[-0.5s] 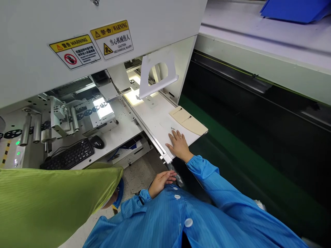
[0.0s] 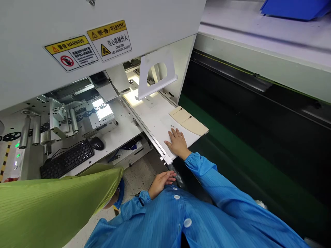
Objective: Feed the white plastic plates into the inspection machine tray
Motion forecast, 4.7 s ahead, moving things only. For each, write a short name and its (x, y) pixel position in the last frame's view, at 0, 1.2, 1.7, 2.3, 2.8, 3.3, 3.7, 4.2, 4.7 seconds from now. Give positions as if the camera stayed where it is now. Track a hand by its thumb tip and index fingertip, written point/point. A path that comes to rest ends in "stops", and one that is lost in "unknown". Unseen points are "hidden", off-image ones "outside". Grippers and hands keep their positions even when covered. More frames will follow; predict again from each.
small stack of white plastic plates: hidden hidden (203, 169) (206, 175) (205, 175) (207, 175) (213, 194) (205, 208) (226, 223)
left hand: (170, 172)/(175, 172) (172, 173)/(176, 172) (183, 179)/(185, 179) (208, 203)/(207, 199) (215, 210)/(213, 205) (214, 209)/(212, 204) (219, 217)/(209, 189) (211, 208)/(207, 186) (241, 235)/(237, 221)
right hand: (165, 141)/(169, 131) (167, 142)/(169, 133) (201, 172)/(203, 164) (209, 186)/(211, 178) (209, 187)/(211, 179) (212, 186)/(213, 177) (216, 210)/(217, 195) (213, 222)/(211, 205) (223, 199)/(218, 180)

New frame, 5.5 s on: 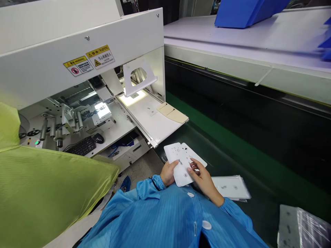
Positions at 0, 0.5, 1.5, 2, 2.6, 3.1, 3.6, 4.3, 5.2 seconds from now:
white plastic plate: hidden (187, 165) (182, 162) (177, 148) (159, 122) (160, 123) (158, 120) (157, 117) (156, 114)
small stack of white plastic plates: (178, 165) (175, 164) (172, 165) (164, 159) (153, 150) stops
left hand: (180, 160)/(181, 155) (180, 161)/(179, 153) (174, 157)/(177, 154) (164, 152)/(169, 152) (153, 144)/(156, 143) stops
right hand: (188, 168)/(189, 159) (190, 166)/(190, 166) (183, 175)/(186, 163) (179, 159)/(182, 150) (161, 130)/(164, 123) (155, 134)/(157, 126) (155, 129)/(155, 123) (157, 126)/(155, 122) (157, 123)/(155, 121)

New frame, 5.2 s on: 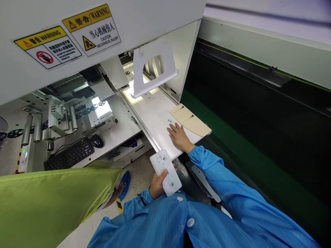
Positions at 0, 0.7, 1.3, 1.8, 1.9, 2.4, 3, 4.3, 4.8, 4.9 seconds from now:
white plastic plate: hidden hidden hidden hidden hidden hidden hidden (207, 203) (196, 191) (196, 191)
small stack of white plastic plates: (165, 173) (166, 172) (166, 172) (165, 172) (164, 172) (165, 171) (166, 172) (189, 203) (183, 200) (182, 199)
left hand: (167, 169)/(169, 161) (167, 168)/(170, 161) (167, 168)/(170, 162) (166, 168)/(169, 162) (165, 168)/(168, 162) (166, 168)/(169, 162) (167, 169)/(171, 162) (201, 207)/(194, 184) (195, 202)/(191, 181) (193, 200)/(190, 181)
right hand: (170, 134)/(167, 129) (170, 134)/(167, 129) (167, 136)/(164, 130) (167, 132)/(164, 127) (167, 131)/(163, 127) (167, 131)/(164, 126) (175, 148)/(170, 142) (209, 213)/(211, 195) (197, 212)/(200, 190) (197, 211)/(200, 190)

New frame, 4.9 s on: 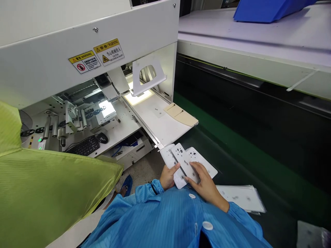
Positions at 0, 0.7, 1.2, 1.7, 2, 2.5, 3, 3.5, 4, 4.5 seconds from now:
white plastic plate: (185, 163) (181, 158) (183, 158) (182, 159) (181, 155) (166, 124) (166, 121) (166, 119) (166, 117) hidden
small stack of white plastic plates: (173, 166) (172, 163) (172, 164) (171, 165) (171, 165) (161, 160) (158, 155) stops
left hand: (180, 163)/(180, 155) (179, 161)/(178, 153) (179, 161)/(178, 153) (177, 162)/(177, 154) (175, 161)/(175, 155) (165, 157)/(167, 153) (161, 153)/(164, 148) stops
right hand: (186, 176)/(188, 162) (185, 174)/(187, 161) (186, 174)/(189, 161) (185, 174)/(188, 161) (185, 168)/(188, 157) (171, 135)/(174, 128) (164, 136)/(166, 129) unknown

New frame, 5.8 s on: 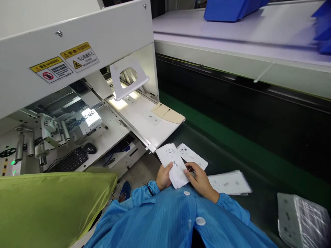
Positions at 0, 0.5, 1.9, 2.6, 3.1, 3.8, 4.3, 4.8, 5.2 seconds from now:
white plastic plate: (174, 164) (195, 176) (190, 175) (177, 166) (170, 157) (174, 150) (173, 149) (177, 147) (168, 132)
small stack of white plastic plates: (170, 167) (180, 174) (178, 175) (168, 171) (165, 164) (166, 161) (166, 161) (166, 162) (163, 162)
left hand: (173, 162)/(173, 155) (184, 170)/(185, 162) (187, 175)/(180, 160) (174, 168)/(170, 157) (170, 160)/(168, 153) (171, 157)/(168, 149) (169, 157)/(167, 150) (171, 159)/(170, 153) (168, 158)/(167, 152)
right hand: (186, 169)/(185, 166) (189, 189)/(195, 164) (191, 185)/(193, 167) (183, 178)/(184, 163) (178, 171)/(178, 158) (179, 164)/(180, 153) (179, 163)/(179, 152) (179, 160)/(180, 150) (172, 142)/(173, 135)

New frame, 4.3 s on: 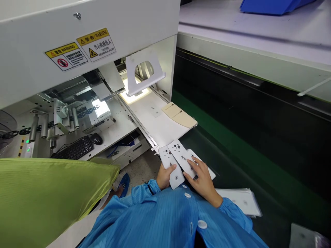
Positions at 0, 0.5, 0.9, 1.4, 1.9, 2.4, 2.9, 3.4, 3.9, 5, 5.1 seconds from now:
white plastic plate: (183, 158) (185, 156) (178, 138) (168, 126) (170, 129) (168, 125) (167, 121) stops
small stack of white plastic plates: (171, 167) (171, 169) (168, 168) (165, 163) (164, 162) (164, 160) (164, 160) (170, 167) (179, 181) (203, 196) (201, 193)
left hand: (176, 164)/(174, 155) (178, 167)/(177, 160) (174, 166)/(174, 158) (170, 160)/(170, 152) (169, 158)/(170, 153) (168, 157)/(169, 151) (169, 157)/(169, 151) (171, 164)/(178, 158) (182, 185)/(187, 171) (202, 203)/(185, 165) (202, 202)/(188, 167)
right hand: (185, 172)/(187, 160) (186, 169)/(188, 158) (181, 148)/(182, 140) (171, 136)/(173, 128) (163, 141)/(165, 132) unknown

